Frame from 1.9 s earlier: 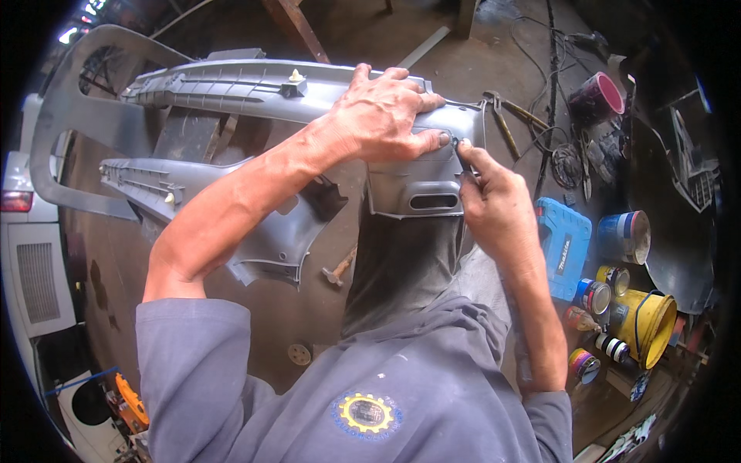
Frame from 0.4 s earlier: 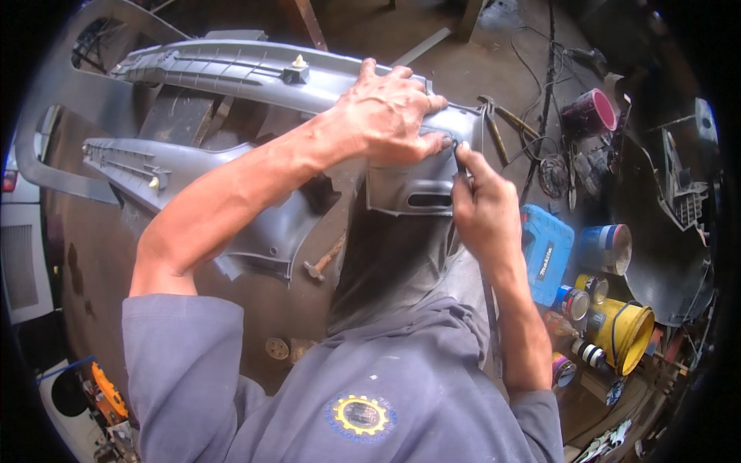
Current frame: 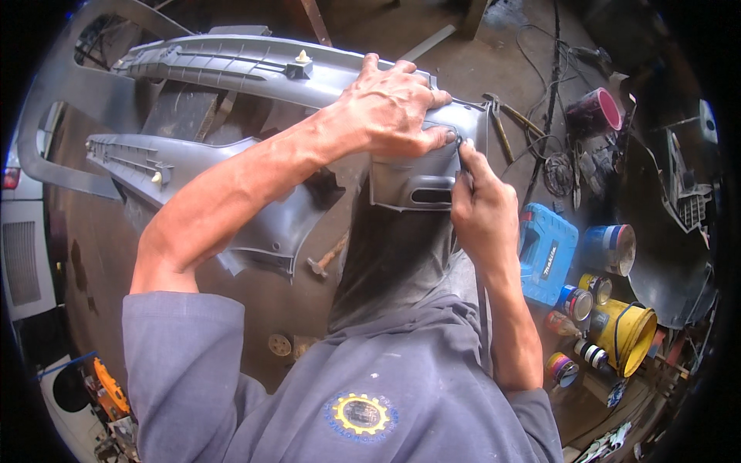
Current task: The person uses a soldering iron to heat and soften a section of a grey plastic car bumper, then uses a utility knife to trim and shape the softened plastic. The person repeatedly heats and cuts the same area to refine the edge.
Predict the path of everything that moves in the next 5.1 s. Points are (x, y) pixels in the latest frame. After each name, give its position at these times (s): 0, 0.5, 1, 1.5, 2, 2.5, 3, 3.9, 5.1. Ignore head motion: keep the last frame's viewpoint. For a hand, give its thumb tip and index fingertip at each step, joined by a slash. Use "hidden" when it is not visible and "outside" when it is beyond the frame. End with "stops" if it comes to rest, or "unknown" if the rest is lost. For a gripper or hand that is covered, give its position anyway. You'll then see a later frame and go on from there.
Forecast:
long thin metal blade: (477, 249) (471, 250) (476, 250) (469, 255) (506, 242) (487, 213) (476, 171) (480, 212) (463, 230)
left hand: (440, 135)/(437, 97) (439, 137)/(436, 99) (441, 135)/(438, 98) (434, 141)/(434, 102) (428, 93)/(431, 52) (378, 250)/(349, 221) (394, 192)/(399, 175) (407, 159)/(414, 147) (420, 171)/(426, 166)
right hand: (462, 176)/(460, 145) (460, 177)/(460, 146) (462, 166)/(460, 138) (456, 177)/(455, 145) (511, 172)/(516, 148) (464, 162)/(480, 141) (455, 137)/(458, 129) (479, 200)/(479, 158) (440, 167)/(437, 136)

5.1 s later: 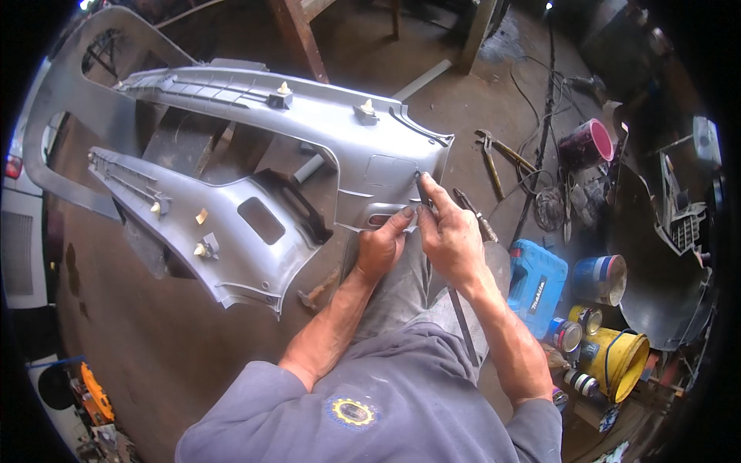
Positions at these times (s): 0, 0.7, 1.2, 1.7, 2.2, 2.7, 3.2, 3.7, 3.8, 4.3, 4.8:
long grey plastic car trim panel: (320, 116) (311, 116) (307, 116) (302, 118) (303, 114) (306, 108) (303, 109) (304, 109) (306, 109) (303, 111) (299, 112)
long thin metal blade: (447, 272) (476, 246) (485, 241) (479, 243) (498, 226) (525, 204) (465, 277) (485, 244) (530, 197) (497, 208) (506, 226)
left hand: (408, 213)/(415, 208) (401, 218)/(406, 209) (397, 222)/(405, 211) (402, 219)/(403, 209) (396, 214)/(394, 206) (399, 198)/(406, 200) (396, 208)/(397, 199) (392, 213)/(398, 199) (392, 214)/(399, 200) (395, 216)/(398, 197) (394, 205)/(393, 197)
right hand: (427, 211)/(426, 180) (425, 205)/(417, 177) (431, 203)/(418, 182) (424, 202)/(412, 181) (417, 186)/(409, 178) (489, 220)/(468, 168) (420, 196)/(414, 177) (422, 187)/(422, 194) (419, 179)/(424, 189) (421, 181)/(419, 191) (423, 177)/(421, 185)

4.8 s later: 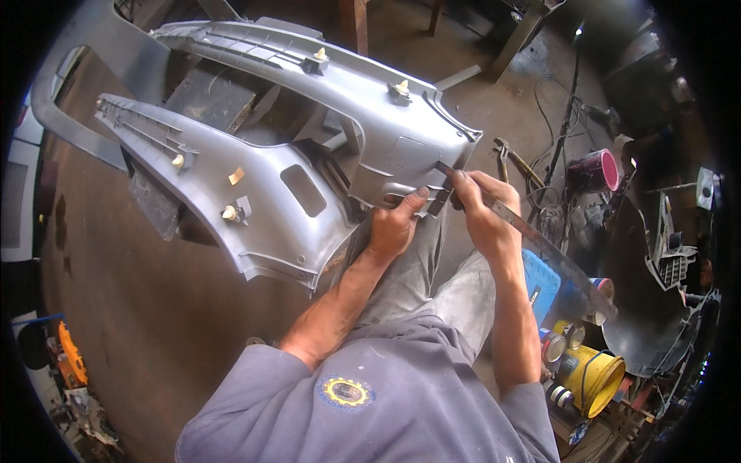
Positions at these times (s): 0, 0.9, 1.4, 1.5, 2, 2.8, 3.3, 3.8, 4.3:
long thin metal blade: (530, 233) (497, 237) (478, 257) (480, 257) (447, 255) (561, 288) (494, 265) (457, 275) (450, 273)
left hand: (423, 196)/(422, 188) (421, 189)/(424, 190) (418, 193)/(420, 189) (417, 197)/(418, 192) (405, 179)/(413, 179) (417, 182)/(414, 166) (411, 182)/(413, 165) (411, 183)/(418, 169) (415, 190)/(422, 179)
right hand: (465, 176)/(457, 182) (450, 177)/(444, 177) (448, 194)/(443, 190) (446, 191)/(442, 189) (428, 183)/(430, 176) (555, 255)/(554, 233) (461, 208)/(470, 190) (448, 213)/(455, 200) (440, 193)/(446, 179)

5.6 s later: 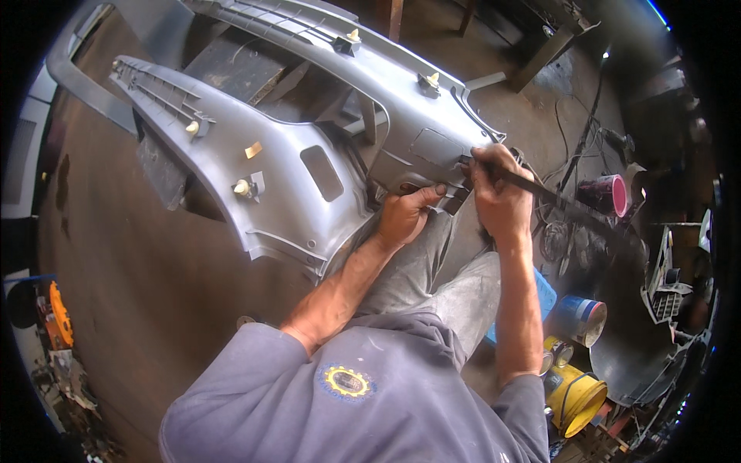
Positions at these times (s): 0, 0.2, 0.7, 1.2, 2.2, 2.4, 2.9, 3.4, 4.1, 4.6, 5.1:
long grey plastic car trim panel: (383, 79) (378, 79) (379, 77) (384, 75) (391, 70) (370, 42) (386, 81) (388, 86) (389, 76) (390, 77) (391, 90)
long thin metal blade: (553, 199) (553, 158) (484, 239) (522, 231) (500, 241) (501, 239) (515, 249) (537, 285) (512, 300) (493, 290) (529, 300)
left hand: (443, 193)/(446, 185) (434, 186)/(438, 177) (439, 176)/(440, 164) (442, 184)/(446, 179) (453, 300)/(491, 253) (488, 144)/(518, 57) (449, 185)/(475, 122) (453, 193)/(468, 133) (441, 178)/(479, 122) (448, 179)/(486, 121) (427, 215)/(437, 200)
right hand: (472, 161)/(475, 158) (468, 157)/(468, 152) (463, 170)/(467, 155) (470, 170)/(468, 167) (482, 169)/(484, 155) (489, 167)/(493, 148) (496, 188)/(493, 179) (517, 229)/(509, 223) (503, 255)/(514, 234) (490, 243)/(498, 225) (511, 250)/(508, 231)

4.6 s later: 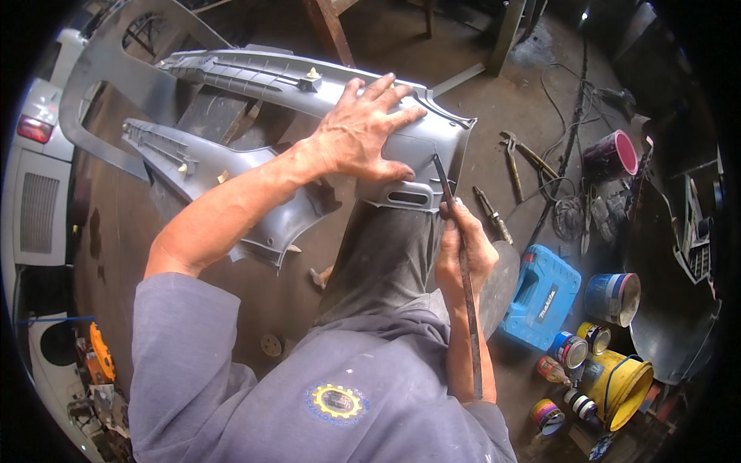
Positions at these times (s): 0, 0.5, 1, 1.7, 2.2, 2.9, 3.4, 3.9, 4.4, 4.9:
long thin metal blade: (465, 272) (506, 277) (476, 276) (487, 259) (483, 247) (480, 281) (476, 287) (492, 274) (492, 267) (508, 271)
left hand: (401, 170)/(421, 105) (385, 208)/(400, 194) (402, 190)/(413, 180) (400, 188)/(410, 177) (405, 187)/(410, 175) (412, 188)/(410, 180) (405, 182)/(416, 184) (410, 190)/(416, 187) (406, 192)/(413, 190) (399, 178)/(403, 169)
right hand: (452, 223)/(454, 202) (471, 224)/(464, 206) (457, 226)/(459, 206) (449, 196)/(444, 177) (441, 183)/(433, 166) (457, 219)/(457, 196) (450, 247)/(444, 223) (452, 234)/(441, 205) (449, 216)/(433, 186) (484, 221)/(482, 199)

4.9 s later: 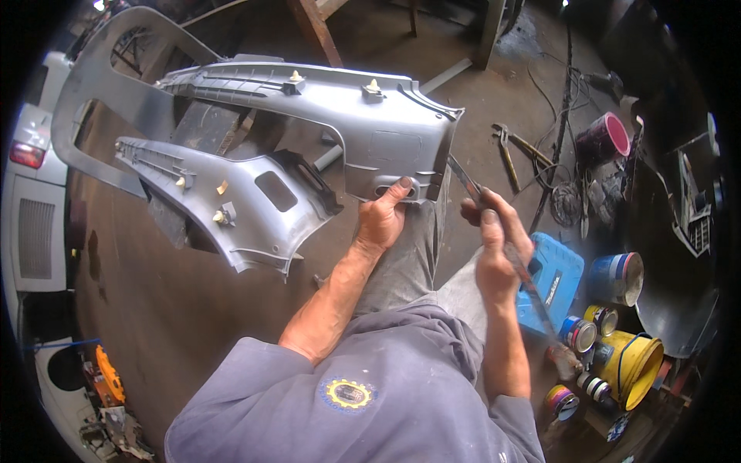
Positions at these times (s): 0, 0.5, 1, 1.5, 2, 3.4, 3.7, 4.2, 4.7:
long grey plastic car trim panel: (330, 100) (332, 102) (332, 104) (328, 102) (337, 99) (345, 106) stops
long thin metal blade: (515, 259) (460, 260) (436, 266) (469, 257) (480, 267) (510, 260) (489, 264) (482, 259) (526, 235)
left hand: (399, 176)/(402, 167) (405, 191)/(408, 179) (405, 186)/(411, 184) (402, 180)/(410, 172) (406, 174)/(405, 161) (388, 165)/(320, 135) (403, 161)/(392, 161) (402, 165)/(398, 156) (400, 168)/(399, 153)
right hand: (488, 212)/(484, 191) (432, 195)/(439, 174) (425, 206)/(429, 182) (435, 192)/(428, 171) (444, 184)/(436, 165) (454, 191)/(458, 182) (452, 191)/(460, 182) (453, 185)/(457, 172) (447, 163)/(449, 153)

